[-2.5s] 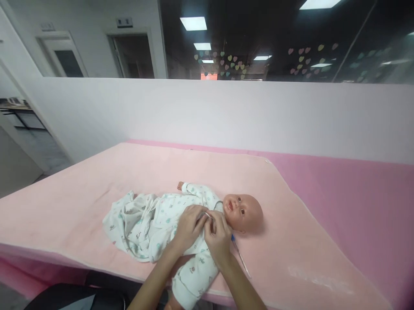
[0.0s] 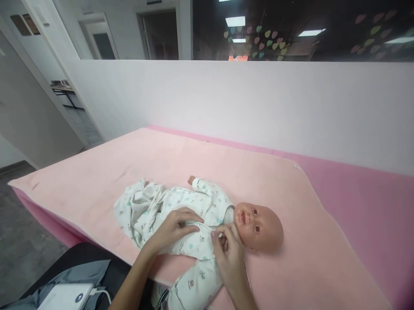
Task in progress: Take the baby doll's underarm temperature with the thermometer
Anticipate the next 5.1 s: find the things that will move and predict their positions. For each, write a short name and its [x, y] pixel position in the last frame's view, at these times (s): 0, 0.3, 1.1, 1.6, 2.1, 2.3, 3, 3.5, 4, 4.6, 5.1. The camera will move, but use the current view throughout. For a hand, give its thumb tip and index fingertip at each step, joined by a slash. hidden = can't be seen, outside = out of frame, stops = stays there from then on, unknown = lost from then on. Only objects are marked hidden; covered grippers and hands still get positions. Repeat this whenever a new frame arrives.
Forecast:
white patterned baby onesie: [180, 224] [180, 225] [180, 229] [180, 228] [180, 228] [180, 229] [180, 229] [180, 228] [180, 228] [180, 228] [181, 233]
left hand: [200, 227]/[205, 221] [196, 224]/[200, 225] [198, 227]/[202, 221] [198, 225]/[201, 223] [195, 222]/[196, 216] [181, 225]/[184, 220] [172, 226]/[178, 224] [176, 226]/[181, 215] [178, 226]/[183, 219] [176, 224]/[175, 224] [219, 218]/[219, 216]
right hand: [215, 230]/[215, 237] [215, 231]/[213, 236] [215, 232]/[214, 236] [214, 243]/[213, 236] [218, 238]/[215, 237] [219, 236]/[216, 235] [218, 234]/[215, 233] [216, 233]/[214, 233] [217, 233]/[215, 234] [218, 233]/[216, 232] [245, 282]/[252, 267]

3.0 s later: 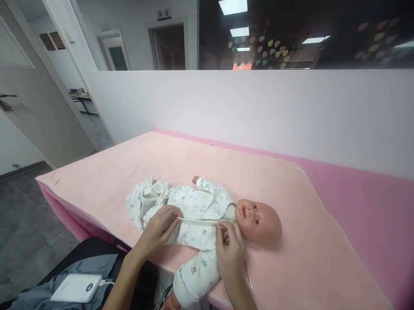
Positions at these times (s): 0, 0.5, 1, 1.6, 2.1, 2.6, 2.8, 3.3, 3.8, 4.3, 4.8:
thermometer with blue tip: [248, 271] [248, 271] [248, 271] [248, 271] [248, 271] [235, 238] [229, 222] hidden hidden hidden hidden
white patterned baby onesie: [185, 220] [185, 220] [185, 220] [185, 220] [186, 222] [181, 224] [177, 224] [181, 218] [189, 219] stops
left hand: [178, 218]/[183, 217] [181, 219]/[185, 210] [182, 219]/[187, 213] [181, 217]/[180, 218] [221, 212]/[220, 211] [210, 192]/[213, 195] [209, 192]/[214, 195] [213, 180]/[217, 180] [212, 182]/[206, 190] [211, 183]/[204, 191] [212, 183]/[204, 193]
right hand: [219, 226]/[217, 226] [217, 226]/[216, 226] [218, 226]/[216, 227] [219, 226]/[217, 225] [245, 273]/[251, 261] unknown

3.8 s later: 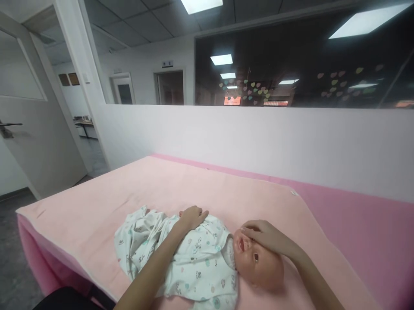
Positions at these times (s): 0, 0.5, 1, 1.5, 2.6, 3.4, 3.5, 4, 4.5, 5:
thermometer with blue tip: hidden hidden hidden hidden hidden [219, 241] [238, 244] outside outside outside
white patterned baby onesie: [182, 254] [182, 254] [182, 254] [182, 254] [183, 256] [177, 255] [177, 254] [176, 258] [174, 259] [173, 261]
left hand: [207, 210]/[201, 219] [206, 211]/[199, 221] [207, 211]/[199, 223] [207, 211]/[199, 223] [212, 234]/[213, 230] [214, 230]/[212, 237] [217, 243]/[215, 248] [210, 237]/[213, 241] [211, 241]/[214, 242] [220, 244]/[222, 244]
right hand: [244, 225]/[239, 228] [245, 226]/[237, 231] [245, 226]/[236, 227] [245, 227]/[238, 236] [245, 225]/[239, 226] [236, 242]/[236, 248] [253, 243]/[263, 266] [275, 261]/[303, 305] outside outside

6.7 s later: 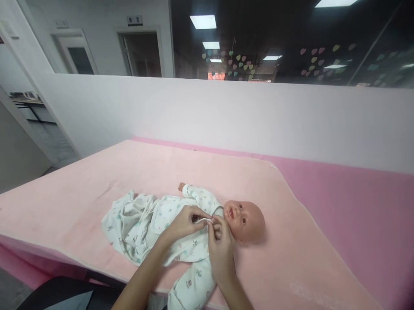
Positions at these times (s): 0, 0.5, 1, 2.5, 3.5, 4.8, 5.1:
left hand: [207, 222]/[214, 217] [207, 218]/[212, 217] [208, 217]/[210, 217] [198, 230]/[203, 221] [191, 228]/[197, 225] [169, 234]/[173, 223] [172, 232]/[177, 228]
right hand: [211, 222]/[211, 216] [213, 222]/[213, 217] [211, 223]/[208, 221] [209, 226]/[204, 217] [199, 222]/[193, 224] [180, 231]/[176, 223] [176, 227]/[175, 230]

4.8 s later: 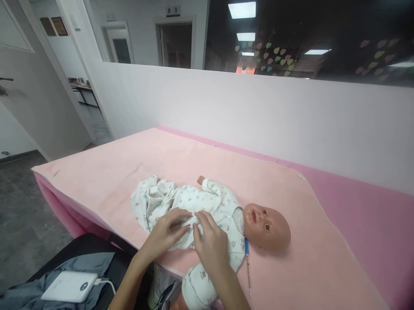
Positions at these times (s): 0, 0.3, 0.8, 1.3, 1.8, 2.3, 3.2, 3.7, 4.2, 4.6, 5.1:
thermometer with blue tip: [248, 266] [248, 266] [248, 266] [248, 266] [259, 279] [281, 221] [285, 277] [255, 285] [249, 265] [250, 269] [250, 275]
left hand: [189, 223]/[193, 214] [191, 222]/[196, 219] [189, 220]/[196, 216] [189, 222]/[194, 219] [190, 226]/[193, 221] [189, 224]/[190, 216] [189, 224]/[189, 215] [232, 220]/[236, 215] [231, 223]/[231, 223] [229, 219]/[231, 220] [225, 215]/[227, 215]
right hand: [200, 223]/[197, 214] [196, 218]/[194, 221] [196, 216]/[195, 219] [214, 238]/[212, 229] [276, 295]/[264, 298] [318, 217]/[343, 258] [321, 278]/outside [256, 270]/[259, 260] [252, 269]/[251, 285] [237, 230]/[235, 235] [236, 217]/[228, 215]

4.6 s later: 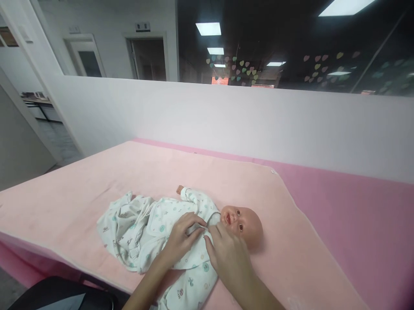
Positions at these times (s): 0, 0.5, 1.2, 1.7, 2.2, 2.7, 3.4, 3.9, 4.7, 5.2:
left hand: [203, 226]/[206, 226] [200, 222]/[203, 221] [196, 225]/[201, 220] [196, 225]/[201, 218] [200, 222]/[201, 221] [200, 224]/[202, 219] [199, 225]/[203, 221] [180, 233]/[186, 227] [184, 232]/[188, 226] [183, 230]/[188, 226]
right hand: [211, 235]/[211, 240] [211, 222]/[203, 221] [212, 220]/[205, 219] [208, 221]/[203, 222] [210, 223]/[205, 228] [207, 220]/[205, 226] [210, 222]/[207, 228] [191, 234]/[188, 230] [190, 227]/[189, 230] [190, 227]/[191, 236]

